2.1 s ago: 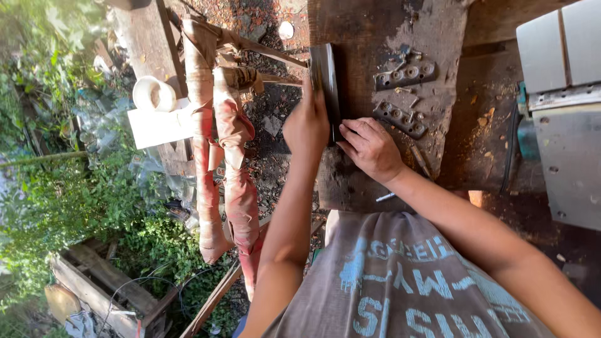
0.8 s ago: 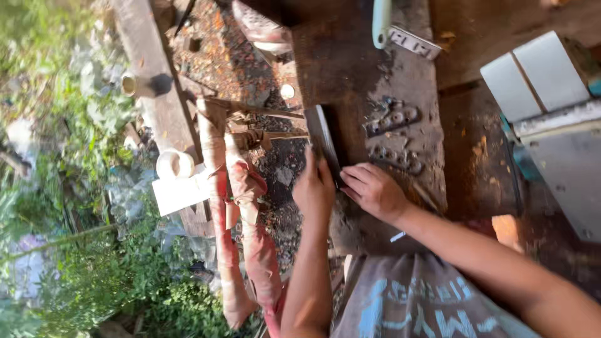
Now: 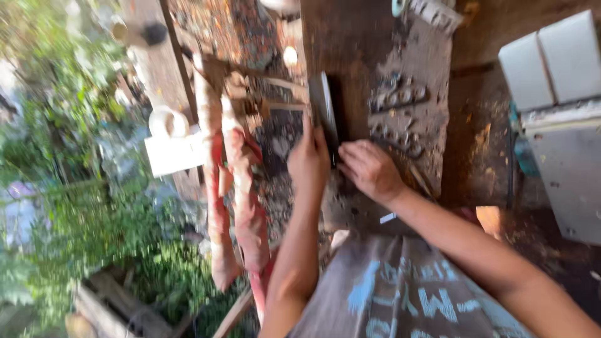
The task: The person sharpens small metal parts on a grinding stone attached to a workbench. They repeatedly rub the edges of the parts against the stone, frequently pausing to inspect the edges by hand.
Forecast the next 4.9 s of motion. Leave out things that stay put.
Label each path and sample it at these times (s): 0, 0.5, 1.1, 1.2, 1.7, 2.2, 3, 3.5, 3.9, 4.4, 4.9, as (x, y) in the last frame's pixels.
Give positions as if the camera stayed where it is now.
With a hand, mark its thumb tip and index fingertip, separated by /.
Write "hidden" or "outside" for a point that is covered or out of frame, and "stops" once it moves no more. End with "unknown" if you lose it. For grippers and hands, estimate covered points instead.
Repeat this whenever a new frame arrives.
slotted metal planer blade: (311, 115) (298, 92) (306, 219) (296, 226) (260, 197) (304, 138) (317, 112) (318, 109) (316, 99) (317, 116) (320, 107)
dark grooved sharpening stone: (325, 117) (320, 133) (300, 149) (300, 149) (318, 147) (307, 154) (326, 126) (328, 120) stops
left hand: (321, 137)/(306, 120) (306, 117)/(290, 101) (310, 234)/(305, 221) (292, 235)/(293, 228) (264, 212)/(256, 188) (303, 134)/(306, 137) (323, 119)/(305, 100) (323, 123)/(315, 103) (322, 119)/(317, 100) stops
right hand: (343, 166)/(342, 150) (340, 178)/(338, 164) (339, 147)/(320, 141) (331, 135)/(305, 134) (328, 141)/(359, 127) (330, 194)/(333, 161) (340, 176)/(337, 154) (341, 173)/(337, 151) (344, 167)/(340, 145) (343, 164)/(339, 142) (341, 172)/(337, 151)

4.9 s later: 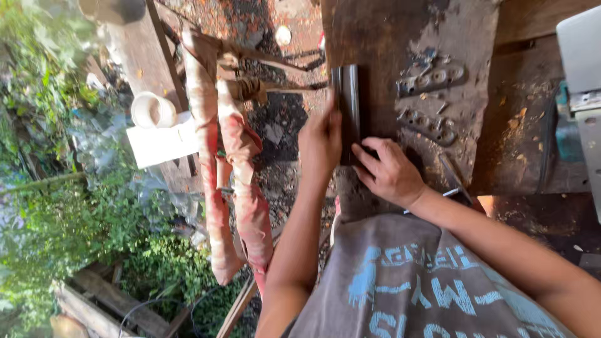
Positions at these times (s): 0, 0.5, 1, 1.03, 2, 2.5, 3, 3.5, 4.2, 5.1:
slotted metal planer blade: (333, 94) (328, 62) (322, 67) (327, 58) (314, 232) (356, 237) (359, 225) (340, 229) (339, 184) (322, 211)
left hand: (334, 105)/(329, 82) (330, 94)/(324, 73) (328, 99)/(323, 78) (328, 96)/(323, 75) (282, 231)/(322, 218) (319, 244)/(325, 224) (322, 226)/(326, 210) (329, 202)/(348, 172) (321, 197)/(327, 174) (294, 212)/(300, 198)
right hand: (356, 167)/(353, 145) (355, 172)/(353, 150) (358, 163)/(355, 141) (358, 165)/(354, 143) (327, 229)/(319, 220) (385, 242)/(377, 230) (391, 236)/(381, 218) (344, 248)/(334, 222) (345, 191)/(342, 183) (324, 228)/(315, 211)

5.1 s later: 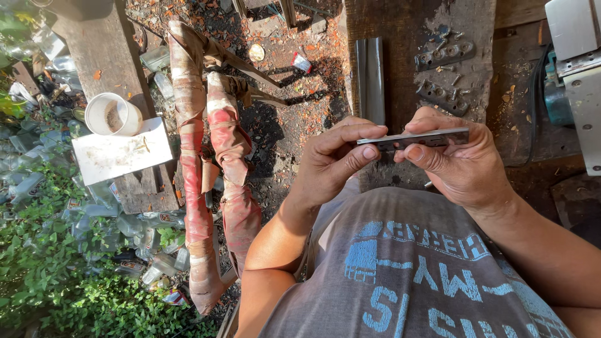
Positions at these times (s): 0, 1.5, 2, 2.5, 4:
slotted metal planer blade: (413, 140) outside outside outside hidden
slotted metal planer blade: outside outside outside outside (405, 100)
left hand: (372, 153)/(380, 137) (334, 119)/(336, 111) (323, 106)/(325, 99) outside (380, 114)/(385, 102)
right hand: (415, 157)/(414, 135) outside outside outside (441, 95)/(437, 83)

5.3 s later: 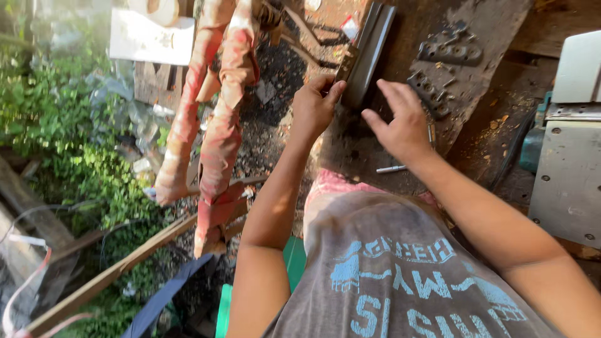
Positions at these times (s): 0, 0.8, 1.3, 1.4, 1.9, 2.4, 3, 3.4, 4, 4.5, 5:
slotted metal planer blade: (345, 68) (346, 55) (351, 56) (356, 54) (358, 55) (358, 69) (358, 63) (353, 67) stops
dark grooved sharpening stone: (367, 54) (378, 50) (384, 54) (379, 58) (369, 57) (378, 41) (380, 41) (380, 42) (383, 38) (386, 34) (393, 28)
left hand: (345, 82)/(339, 79) (345, 60)/(348, 62) (341, 70)/(341, 70) (347, 69)/(343, 70) (358, 64)/(351, 64) (360, 81)/(355, 52) (362, 75)/(360, 45) (361, 75)/(358, 47) (362, 77)/(359, 49) (362, 75)/(360, 46) (364, 71)/(362, 41)
right hand: (366, 113)/(381, 81) (339, 92)/(391, 44) (376, 97)/(408, 54) (372, 100)/(403, 58) (357, 117)/(367, 84) (368, 102)/(376, 79) (369, 100)/(376, 80) (368, 101)/(377, 81) (370, 99)/(377, 79) (371, 99)/(379, 79) (375, 97)/(384, 78)

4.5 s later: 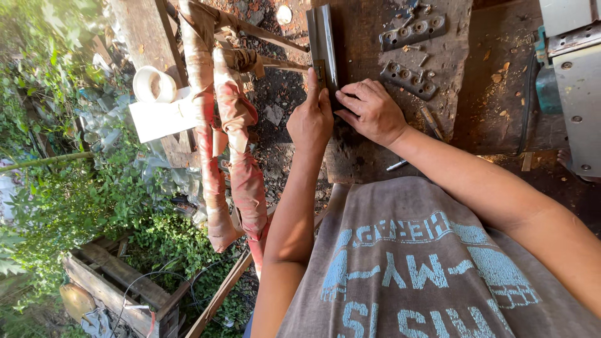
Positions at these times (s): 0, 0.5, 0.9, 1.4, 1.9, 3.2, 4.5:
slotted metal planer blade: (319, 75) (320, 78) (315, 58) (326, 79) (316, 36) (331, 69) (329, 81)
dark grooved sharpening stone: (324, 54) (327, 48) (325, 57) (333, 56) (327, 53) (341, 40) (338, 55)
left hand: (325, 91)/(311, 68) (325, 86)/(311, 62) (324, 73)/(308, 47) (324, 67)/(310, 39) (325, 68)/(309, 41) (333, 69)/(320, 42) (334, 68)/(318, 41)
right hand: (341, 113)/(338, 94) (342, 112)/(342, 93) (344, 116)/(343, 101) (347, 112)/(348, 95) (346, 110)/(347, 93) (356, 104)/(357, 87) (352, 110)/(354, 94)

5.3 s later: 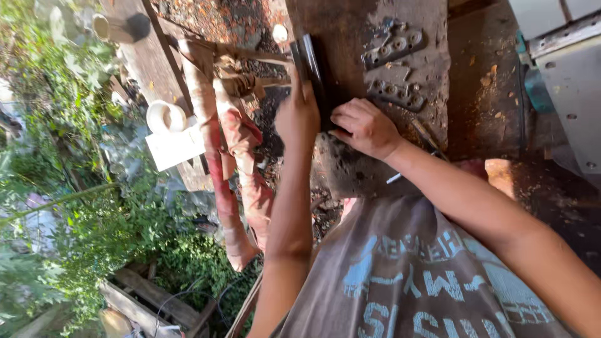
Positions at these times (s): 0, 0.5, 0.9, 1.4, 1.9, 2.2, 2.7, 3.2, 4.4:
slotted metal planer blade: (300, 73) (296, 65) (294, 60) (307, 98) (299, 77) (298, 74) (295, 71) (305, 97) (303, 78)

